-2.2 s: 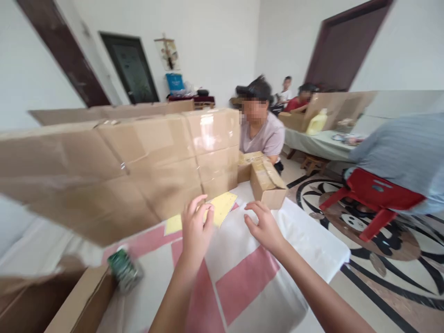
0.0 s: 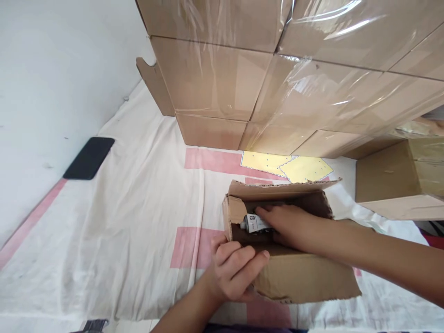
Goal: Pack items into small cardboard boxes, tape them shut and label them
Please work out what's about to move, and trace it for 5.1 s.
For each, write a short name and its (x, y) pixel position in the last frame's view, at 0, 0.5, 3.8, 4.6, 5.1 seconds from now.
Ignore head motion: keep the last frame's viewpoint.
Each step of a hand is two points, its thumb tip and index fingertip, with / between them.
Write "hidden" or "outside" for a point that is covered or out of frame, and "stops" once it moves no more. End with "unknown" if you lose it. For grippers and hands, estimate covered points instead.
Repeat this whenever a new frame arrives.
small taped cardboard box: (286, 240) (292, 244) (281, 222) (259, 213) (259, 213)
right hand: (277, 233)/(257, 215) (271, 225)/(252, 210) (390, 268)/(338, 235) (346, 230)/(353, 213) (391, 268)/(392, 260)

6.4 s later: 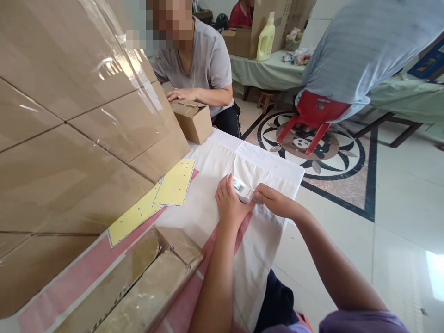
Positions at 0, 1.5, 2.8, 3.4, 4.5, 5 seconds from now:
right hand: (255, 191)/(259, 200) (249, 194)/(251, 205) (249, 194)/(255, 206) (249, 197)/(255, 208) unknown

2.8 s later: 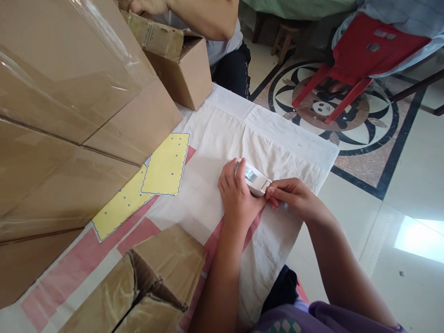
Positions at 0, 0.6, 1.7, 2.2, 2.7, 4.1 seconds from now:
small taped cardboard box: (142, 289) (142, 289) (142, 289) (142, 289) (137, 308) (134, 276)

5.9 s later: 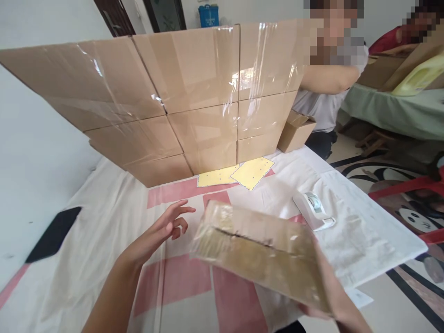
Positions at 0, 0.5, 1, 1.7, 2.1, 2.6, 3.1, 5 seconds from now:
small taped cardboard box: (260, 252) (284, 190) (300, 150) stops
small cardboard box with notched flap: (106, 159) (106, 159) (106, 159) (98, 148) (74, 169) (74, 164) (56, 171) (211, 259)
purple tissue pack: hidden hidden hidden hidden (112, 146) (116, 143) (99, 158) (282, 287)
left hand: (176, 218)/(189, 203) (183, 211)/(182, 220) (150, 201)/(152, 210) (78, 150)/(82, 151) (88, 184)/(65, 177) (105, 183)/(65, 181) (98, 182)/(42, 194) (195, 296)/(177, 229)

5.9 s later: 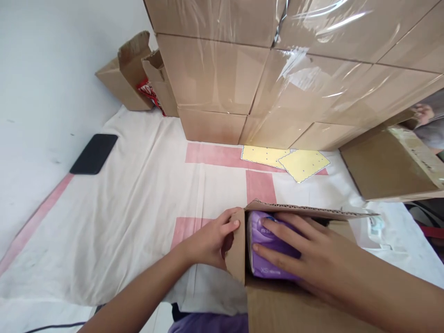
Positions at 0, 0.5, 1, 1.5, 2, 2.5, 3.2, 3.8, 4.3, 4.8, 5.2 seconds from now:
small cardboard box with notched flap: (298, 259) (295, 262) (302, 251) (282, 223) (272, 220) (257, 205) (247, 208) stops
purple tissue pack: (281, 248) (278, 242) (277, 216) stops
left hand: (239, 268)/(240, 220) (238, 270)/(239, 218) (230, 259)/(235, 239) (241, 245)/(244, 230) (255, 244)/(270, 225) (252, 229)/(273, 218) (376, 256)/(397, 227) (373, 251)/(387, 220) (374, 250)/(386, 220) (373, 251)/(387, 220) (379, 250)/(386, 221)
right hand: (287, 262)/(256, 246) (280, 256)/(259, 240) (386, 266)/(353, 242) (380, 232)/(356, 191) (331, 224)/(317, 209) (410, 243)/(399, 238) (390, 239)/(382, 241) (400, 258)/(389, 258) (389, 255)/(381, 259) (400, 252)/(385, 261) (391, 247)/(378, 258)

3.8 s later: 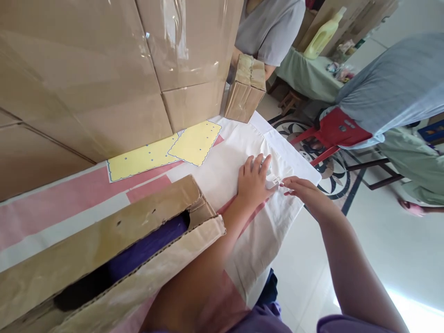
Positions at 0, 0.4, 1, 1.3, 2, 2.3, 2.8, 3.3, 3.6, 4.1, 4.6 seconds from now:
right hand: (283, 182)/(280, 185) (278, 185)/(277, 189) (283, 176)/(281, 187) (276, 178)/(275, 190) (274, 181)/(276, 190) stops

